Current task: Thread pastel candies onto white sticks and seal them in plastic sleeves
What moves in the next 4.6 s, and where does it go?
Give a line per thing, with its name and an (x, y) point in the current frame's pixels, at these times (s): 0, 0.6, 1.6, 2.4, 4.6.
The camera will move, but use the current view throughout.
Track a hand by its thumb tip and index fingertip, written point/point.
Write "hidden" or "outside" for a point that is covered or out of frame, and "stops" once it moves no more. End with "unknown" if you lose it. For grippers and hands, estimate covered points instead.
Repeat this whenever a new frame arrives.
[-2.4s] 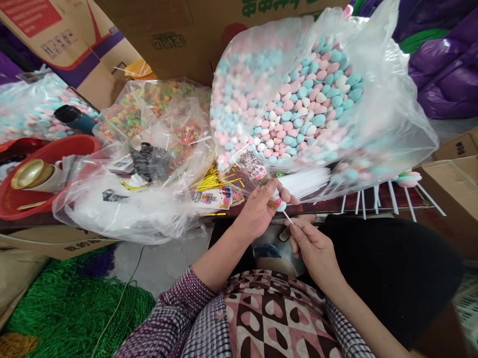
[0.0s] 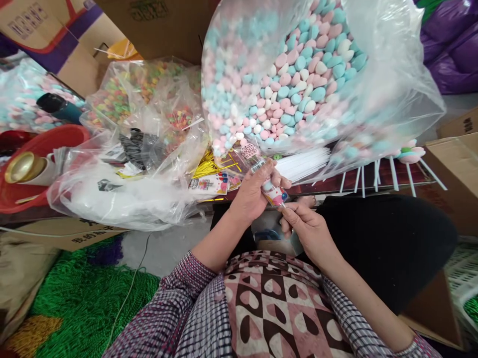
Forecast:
pastel candy skewer on white stick: (275, 195) (283, 182) (270, 179) (288, 184) (231, 163)
clear printed plastic sleeve: (265, 179) (274, 169) (261, 164) (295, 177) (231, 157)
left hand: (277, 164)/(278, 169) (291, 183)/(285, 201) (283, 173)/(285, 190) (286, 195)/(280, 197) (232, 168)/(235, 183)
right hand: (282, 207)/(279, 211) (295, 202)/(299, 180) (282, 207)/(272, 199) (280, 179)/(286, 163) (240, 178)/(240, 177)

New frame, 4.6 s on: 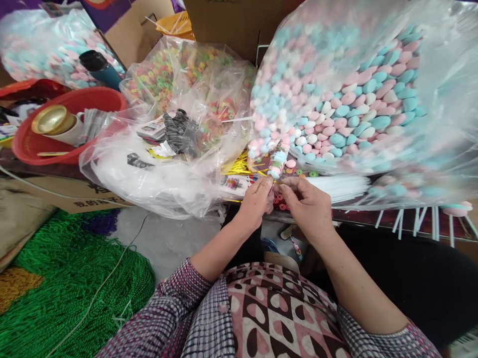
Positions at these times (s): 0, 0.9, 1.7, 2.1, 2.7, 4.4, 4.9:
pastel candy skewer on white stick: (276, 169) (299, 175) (314, 178) (325, 213) (293, 181) hidden hidden
clear printed plastic sleeve: (278, 162) (304, 167) (317, 171) (324, 218) (285, 172) hidden hidden
gold twist tie: (270, 179) (294, 187) (311, 189) (336, 177) (306, 198) hidden hidden
left hand: (276, 174)/(274, 190) (294, 178)/(292, 201) (314, 182)/(315, 163) (327, 208)/(333, 222) (260, 147)/(287, 189) (257, 183)/(256, 180) (250, 175)/(243, 179)
right hand: (282, 186)/(279, 185) (295, 187)/(295, 193) (314, 193)/(312, 199) (343, 176)/(338, 183) (310, 202)/(305, 207) unknown

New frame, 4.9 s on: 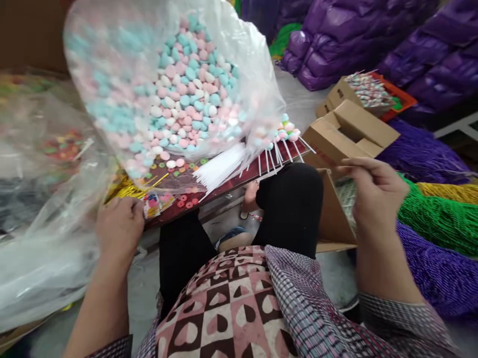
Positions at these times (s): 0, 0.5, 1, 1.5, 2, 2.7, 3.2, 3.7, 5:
clear printed plastic sleeve: (146, 207) (184, 198) (207, 209) (205, 202) (216, 197) (205, 182) (207, 179) (202, 175) (216, 191)
pastel candy skewer on white stick: hidden hidden hidden hidden hidden (287, 127) (287, 131) (299, 122) (222, 155)
left hand: (140, 202)/(137, 210) (182, 200)/(180, 198) (207, 210)/(208, 207) (199, 197)/(197, 209) (201, 194)/(203, 205) (195, 180)/(205, 188) (194, 179)/(204, 188) (188, 179)/(198, 189) (195, 190)/(208, 193)
right hand: (350, 167)/(346, 161) (182, 210)/(198, 215) (212, 192)/(216, 199) (207, 194)/(215, 199) (214, 184)/(222, 194) (303, 135)/(297, 141) (299, 137)/(296, 142) (308, 133)/(304, 134) (240, 172)/(235, 175)

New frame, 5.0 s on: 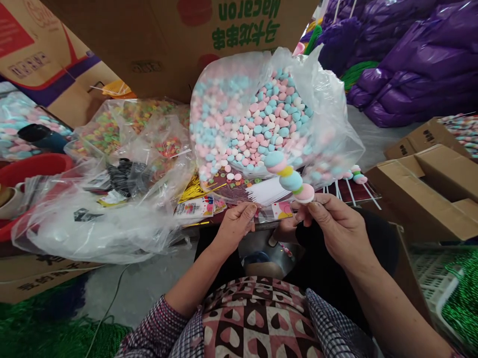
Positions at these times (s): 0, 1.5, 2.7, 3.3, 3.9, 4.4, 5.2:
clear printed plastic sleeve: (272, 211) (255, 207) (259, 214) (260, 213) (273, 219) (275, 230) (258, 210)
pastel candy skewer on white stick: (292, 181) (308, 207) (307, 221) (307, 221) (288, 185) (276, 194) (309, 213)
left hand: (256, 204)/(262, 209) (242, 194)/(245, 209) (244, 200)/(250, 212) (243, 200)/(250, 207) (259, 211)/(266, 216) (265, 219)/(264, 225) (246, 201)/(245, 212)
right hand: (308, 202)/(300, 203) (327, 224)/(319, 224) (334, 233)/(328, 229) (339, 233)/(332, 234) (299, 209)/(295, 214) (289, 215)/(287, 223) (319, 227)/(314, 237)

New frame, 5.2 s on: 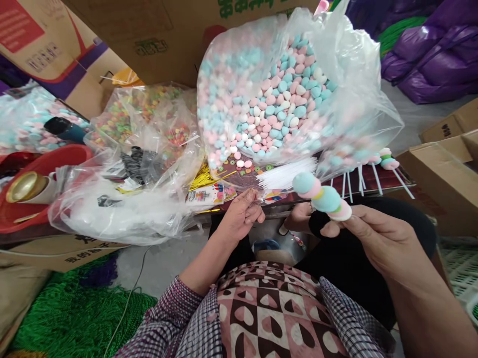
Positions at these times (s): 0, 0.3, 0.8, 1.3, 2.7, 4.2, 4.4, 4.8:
pastel candy skewer on white stick: (327, 200) (318, 204) (326, 212) (325, 210) (318, 216) stops
right hand: (338, 216)/(331, 226) (344, 221)/(338, 230) (362, 227)/(351, 225) (361, 228)/(353, 222) (351, 232)/(344, 223) (352, 236)/(343, 229) stops

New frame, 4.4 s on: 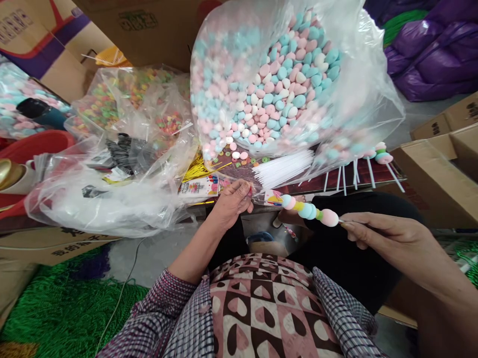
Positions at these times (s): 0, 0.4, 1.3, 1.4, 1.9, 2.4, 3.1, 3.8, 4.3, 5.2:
clear printed plastic sleeve: (266, 198) (266, 198) (271, 201) (271, 202) (269, 202) (269, 205) (266, 205) (273, 170) (294, 189) hidden
pastel candy skewer on white stick: (309, 211) (310, 211) (309, 211) (309, 212) (306, 213) (307, 218) (303, 218) (288, 208) (282, 202) (334, 150)
left hand: (252, 183)/(250, 192) (251, 182)/(248, 191) (257, 192)/(258, 195) (258, 193)/(260, 196) (254, 190)/(255, 195) (255, 192)/(256, 197) (255, 193)/(255, 197) (230, 162)/(262, 171) (270, 180)/(266, 186) (276, 230)/(275, 235)
right hand: (343, 227)/(335, 221) (342, 226)/(334, 220) (348, 225)/(339, 218) (349, 224)/(339, 219) (338, 222)/(334, 229) (337, 225)/(333, 240) (324, 232)/(320, 232) (303, 225)/(297, 231) (300, 214)/(303, 228) (337, 175)/(337, 183)

